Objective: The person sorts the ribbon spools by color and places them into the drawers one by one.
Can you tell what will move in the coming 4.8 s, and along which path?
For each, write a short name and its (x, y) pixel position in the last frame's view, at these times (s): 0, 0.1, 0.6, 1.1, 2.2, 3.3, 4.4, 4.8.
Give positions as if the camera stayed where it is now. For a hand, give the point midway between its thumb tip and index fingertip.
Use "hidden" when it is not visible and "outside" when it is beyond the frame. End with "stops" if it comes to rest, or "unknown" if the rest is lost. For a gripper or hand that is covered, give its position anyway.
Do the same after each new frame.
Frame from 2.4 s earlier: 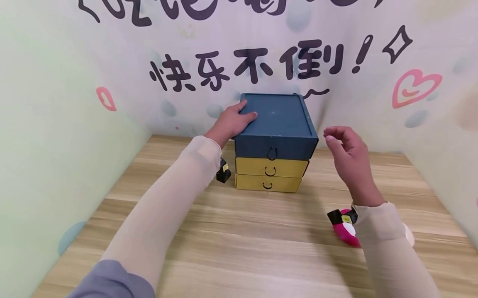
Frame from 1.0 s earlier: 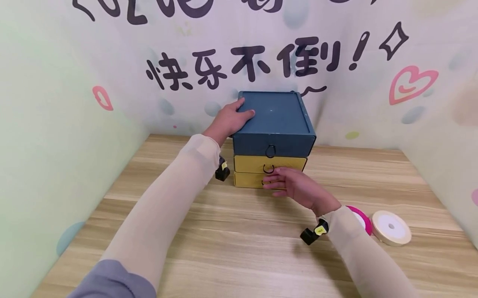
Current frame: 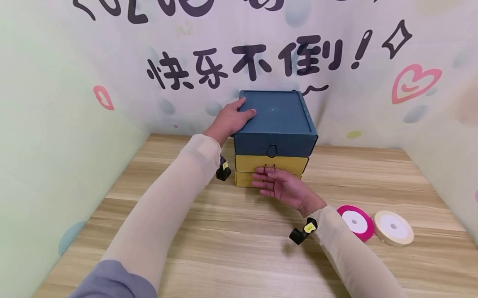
yellow drawer with black loop handle: (271, 165) (271, 165) (271, 165) (271, 167) (271, 169) (271, 172) (273, 178) (274, 181)
right hand: (259, 172) (259, 172) (258, 173) (258, 175) (260, 179) (260, 185) (260, 201) (261, 208)

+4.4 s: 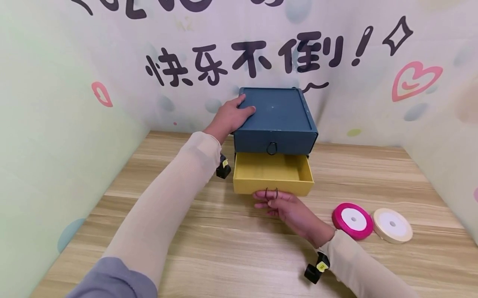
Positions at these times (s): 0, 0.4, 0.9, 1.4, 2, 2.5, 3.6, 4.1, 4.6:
yellow drawer with black loop handle: (273, 175) (274, 179) (274, 181) (274, 183) (275, 187) (275, 190) stops
right hand: (260, 199) (261, 206) (262, 211) (261, 216) (262, 224) (262, 232) (261, 236) (267, 239) (291, 249)

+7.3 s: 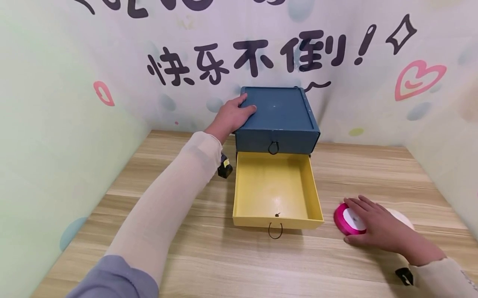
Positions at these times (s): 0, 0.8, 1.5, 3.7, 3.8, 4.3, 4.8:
magenta ribbon spool: (355, 219) (356, 217) (354, 211) (316, 182) (312, 182) (299, 180) (290, 179)
right hand: (343, 220) (344, 218) (343, 213) (309, 187) (306, 186) (293, 184) (283, 181)

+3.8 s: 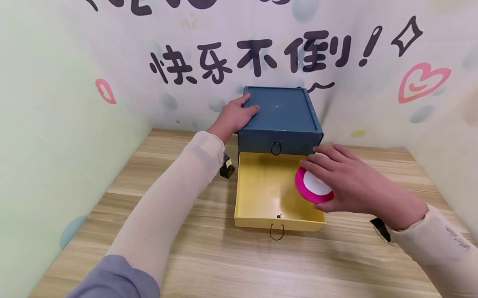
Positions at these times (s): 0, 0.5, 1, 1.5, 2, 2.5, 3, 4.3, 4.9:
magenta ribbon spool: (316, 184) (302, 181) (293, 180) (286, 181) (280, 183) (279, 184) (279, 183) stops
right hand: (309, 188) (296, 185) (285, 182) (279, 184) (273, 185) stops

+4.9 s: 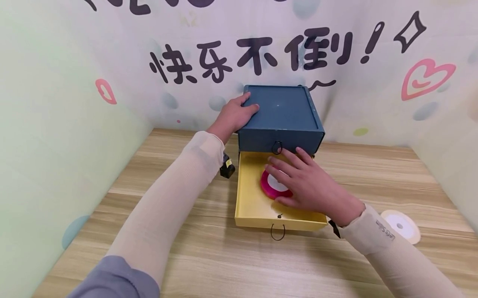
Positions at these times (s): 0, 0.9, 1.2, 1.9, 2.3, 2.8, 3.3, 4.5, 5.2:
yellow drawer with black loop handle: (279, 193) (279, 193) (278, 194) (277, 192) (277, 190) (276, 186) (274, 182) (274, 175) (274, 173)
right hand: (271, 185) (271, 195) (267, 202) (269, 193) (268, 187) (269, 182) (269, 171) (271, 155) (271, 153)

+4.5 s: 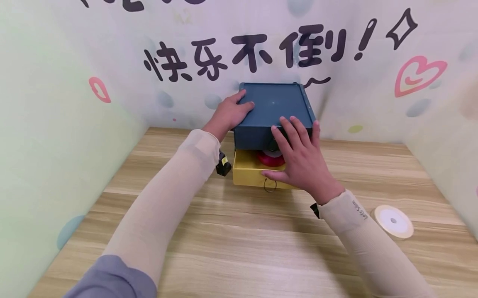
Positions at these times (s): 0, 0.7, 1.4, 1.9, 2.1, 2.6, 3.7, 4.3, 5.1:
yellow drawer with black loop handle: (270, 172) (270, 170) (270, 170) (269, 169) (269, 169) (269, 168) hidden (270, 166) (268, 162)

